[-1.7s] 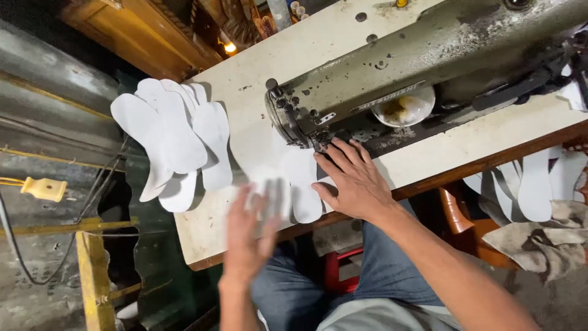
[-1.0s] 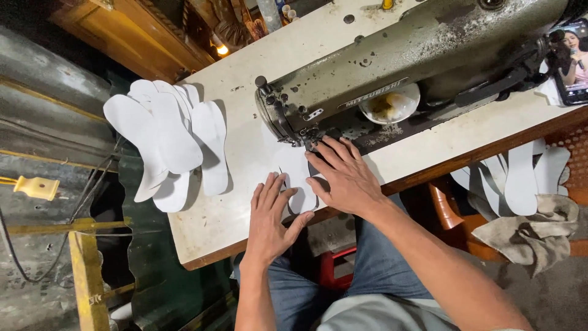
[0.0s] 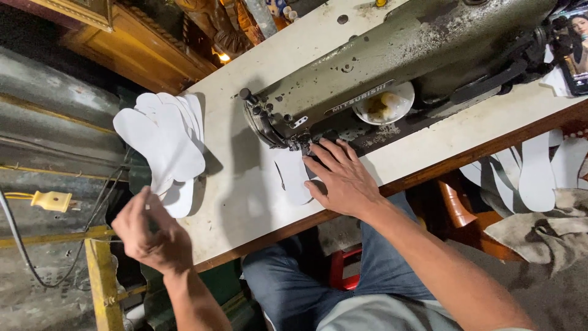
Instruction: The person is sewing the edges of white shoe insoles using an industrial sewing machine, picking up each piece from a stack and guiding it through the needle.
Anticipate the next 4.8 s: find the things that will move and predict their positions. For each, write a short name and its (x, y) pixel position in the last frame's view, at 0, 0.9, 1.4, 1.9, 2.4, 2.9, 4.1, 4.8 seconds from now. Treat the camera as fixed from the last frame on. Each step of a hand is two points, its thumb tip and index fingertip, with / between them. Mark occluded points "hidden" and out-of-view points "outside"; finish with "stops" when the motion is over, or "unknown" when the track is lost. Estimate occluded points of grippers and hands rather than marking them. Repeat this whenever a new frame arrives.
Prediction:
white shoe insole: (292, 169) (294, 163) (291, 157) (288, 155) (285, 155) (283, 152) (249, 136) (253, 164)
left hand: (148, 194)/(145, 190) (309, 189)/(281, 150) (302, 183)/(279, 144) (297, 177)/(280, 139) (296, 172)/(277, 133) (294, 169)/(275, 131) (288, 161)/(267, 140) (288, 187)/(267, 163)

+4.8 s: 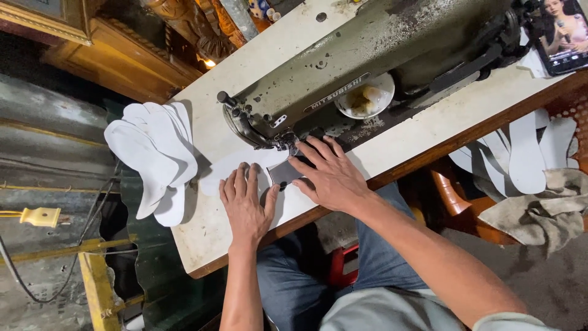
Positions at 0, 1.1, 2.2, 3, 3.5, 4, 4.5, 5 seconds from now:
white shoe insole: (241, 166) (292, 190) (293, 181) (289, 174) (289, 169) (286, 166) (283, 166) (278, 162)
left hand: (278, 186)/(256, 164) (325, 234)/(302, 203) (320, 221)/(303, 194) (318, 212)/(290, 183) (314, 206)/(287, 177) (310, 199)/(279, 171) (302, 196)/(273, 165) (293, 190)/(269, 156)
right hand: (295, 182)/(293, 163) (302, 172)/(294, 158) (308, 170)/(295, 161) (311, 169)/(298, 163) (311, 168)/(297, 161) (312, 167)/(298, 160) (309, 167)/(298, 161) (302, 171)/(298, 161)

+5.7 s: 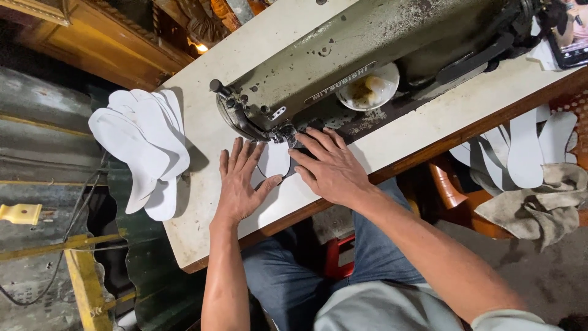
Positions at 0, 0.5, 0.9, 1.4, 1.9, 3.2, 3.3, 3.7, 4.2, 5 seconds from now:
white shoe insole: (274, 152) (271, 150) (267, 147) (247, 131) (242, 132) (237, 145) (237, 146) (235, 149) (231, 154) (260, 175)
left hand: (284, 177)/(263, 143) (285, 172)/(263, 142) (285, 168)/(262, 141) (285, 166)/(257, 141) (277, 167)/(263, 150) (267, 172)/(258, 154) (267, 172)/(258, 153) (266, 172)/(257, 152) (268, 174)/(255, 157) (284, 192)/(277, 175)
right hand: (298, 168)/(294, 156) (296, 168)/(293, 156) (297, 169)/(292, 156) (302, 176)/(299, 162) (353, 223)/(347, 199) outside outside outside outside (326, 162)/(319, 153)

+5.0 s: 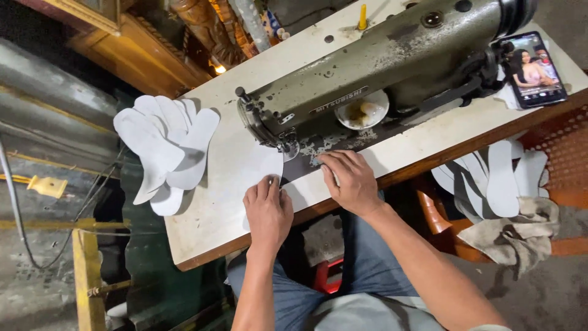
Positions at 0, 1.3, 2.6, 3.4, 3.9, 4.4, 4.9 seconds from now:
white shoe insole: (263, 177) (237, 181) (231, 179) stops
small oil bottle with yellow nozzle: (366, 109) (366, 109) (326, 148) (302, 151) (304, 150) (308, 150) (309, 150)
left hand: (282, 194)/(278, 178) (251, 202)/(243, 186) stops
right hand: (322, 166)/(317, 158) (405, 151)/(404, 135) (329, 157)/(333, 144) (302, 159)/(307, 148) (304, 159)/(309, 146) stops

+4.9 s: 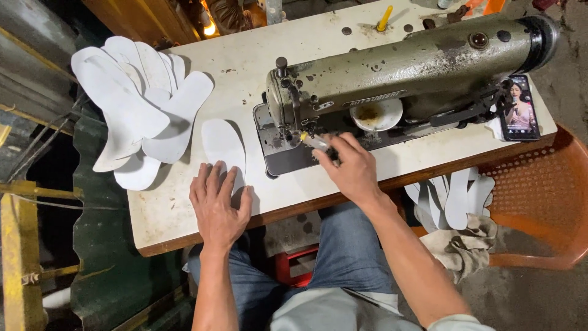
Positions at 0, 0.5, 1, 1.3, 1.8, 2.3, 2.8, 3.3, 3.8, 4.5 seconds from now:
white shoe insole: (224, 156) (228, 154) (253, 179) (267, 188) (264, 189) (264, 193) (264, 194) (268, 196) (294, 200) (289, 181)
small oil bottle with yellow nozzle: (317, 143) (383, 117) stops
left hand: (248, 188)/(236, 170) (250, 190)/(241, 170) (273, 208)/(262, 186) (273, 207)/(272, 189) (250, 217)/(267, 187) (248, 216)/(264, 192) (250, 216)/(263, 190) (258, 227)/(274, 195) (275, 218)/(294, 195) (282, 184)/(294, 167)
right hand: (318, 151)/(323, 140) (384, 130)/(400, 113) (352, 188)/(364, 167) (358, 209)/(363, 191) (478, 258)/(484, 268) (470, 274)/(471, 273) (467, 270)/(467, 288) (408, 249)/(427, 230) (311, 198)/(300, 188) (309, 182)/(296, 172)

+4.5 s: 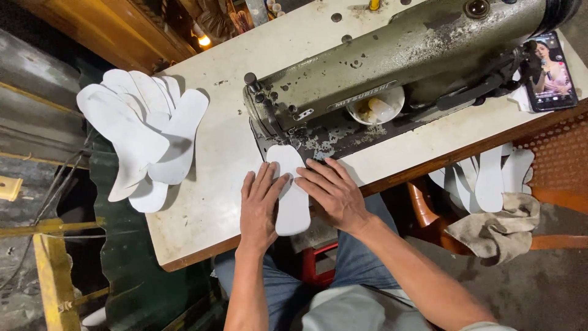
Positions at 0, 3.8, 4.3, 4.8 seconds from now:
left hand: (283, 193)/(293, 175) (295, 187)/(288, 166) (296, 186)/(287, 165) (293, 184)/(283, 163)

